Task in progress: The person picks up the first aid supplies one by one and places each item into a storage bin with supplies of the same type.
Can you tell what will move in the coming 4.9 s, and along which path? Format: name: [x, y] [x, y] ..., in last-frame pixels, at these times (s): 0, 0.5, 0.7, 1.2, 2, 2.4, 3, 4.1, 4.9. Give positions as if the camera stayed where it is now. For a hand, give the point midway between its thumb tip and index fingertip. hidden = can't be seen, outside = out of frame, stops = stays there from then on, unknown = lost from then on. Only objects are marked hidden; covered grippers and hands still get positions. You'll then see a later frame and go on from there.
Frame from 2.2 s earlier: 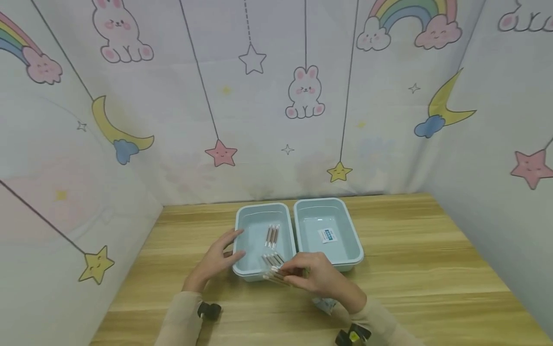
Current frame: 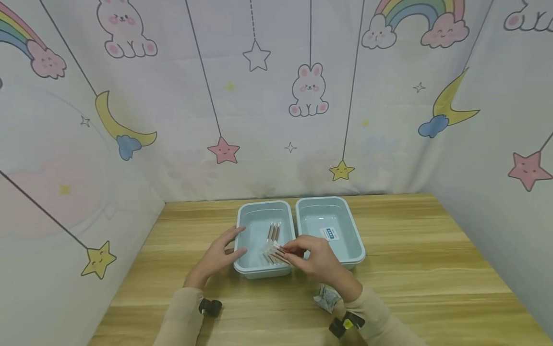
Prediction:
clear pack of brown cotton swabs: [277, 253] [277, 251] [277, 250] [277, 248] [275, 245] [274, 242] [274, 239] [260, 256] [260, 256]
right hand: [279, 252] [278, 250] [278, 250] [277, 247] [275, 243] [274, 241] [273, 239] [283, 235] [297, 227]

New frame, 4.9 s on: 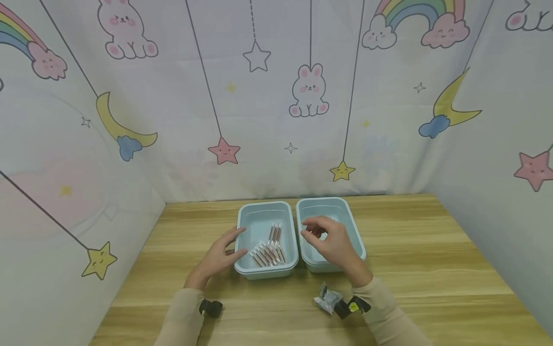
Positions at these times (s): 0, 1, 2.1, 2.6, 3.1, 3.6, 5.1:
right hand: [297, 227] [315, 218] [328, 214] [330, 214] [332, 215] [335, 217] unknown

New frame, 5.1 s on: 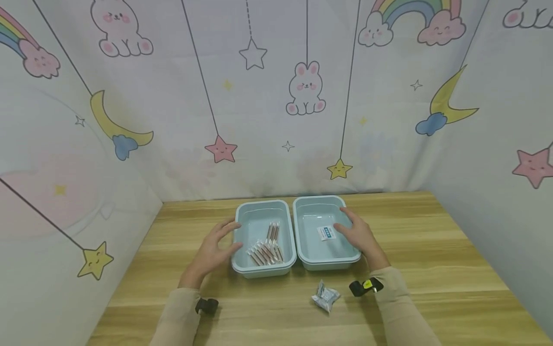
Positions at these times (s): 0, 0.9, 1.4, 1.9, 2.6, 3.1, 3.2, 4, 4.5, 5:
left hand: [238, 233] [277, 259] [301, 275] [315, 291] [318, 294] [322, 295] [322, 296] [315, 300] stops

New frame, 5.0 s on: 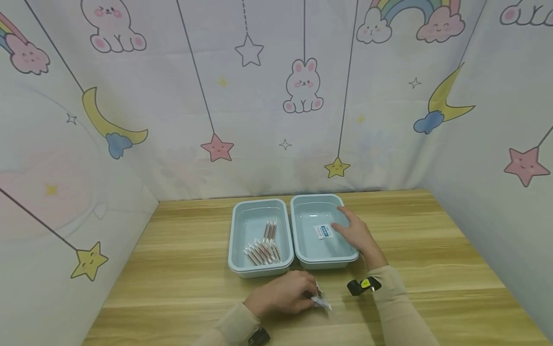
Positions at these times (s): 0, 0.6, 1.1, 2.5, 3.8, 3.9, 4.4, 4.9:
white and blue alcohol wipe packet: [321, 302] [321, 299] [320, 294] [319, 276] [312, 260] [312, 258] [313, 257] [313, 251]
left hand: [310, 300] [310, 296] [310, 292] [308, 276] [302, 262] [301, 261] [302, 259] [303, 254]

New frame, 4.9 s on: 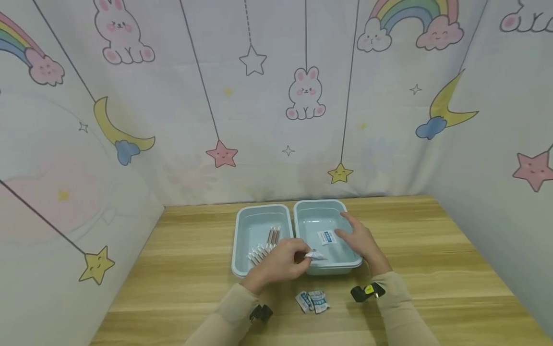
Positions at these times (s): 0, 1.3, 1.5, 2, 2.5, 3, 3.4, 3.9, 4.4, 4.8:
white and blue alcohol wipe packet: [315, 256] [316, 248] [317, 247] [318, 244] [320, 243] [320, 242] [320, 241] [323, 259] stops
left hand: [305, 258] [305, 251] [305, 250] [307, 247] [309, 246] stops

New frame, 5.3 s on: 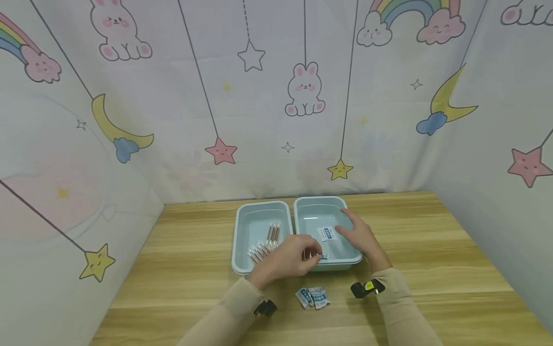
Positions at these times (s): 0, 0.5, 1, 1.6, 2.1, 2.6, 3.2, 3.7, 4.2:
left hand: [316, 254] [320, 268] [322, 277] [322, 282] [323, 286] stops

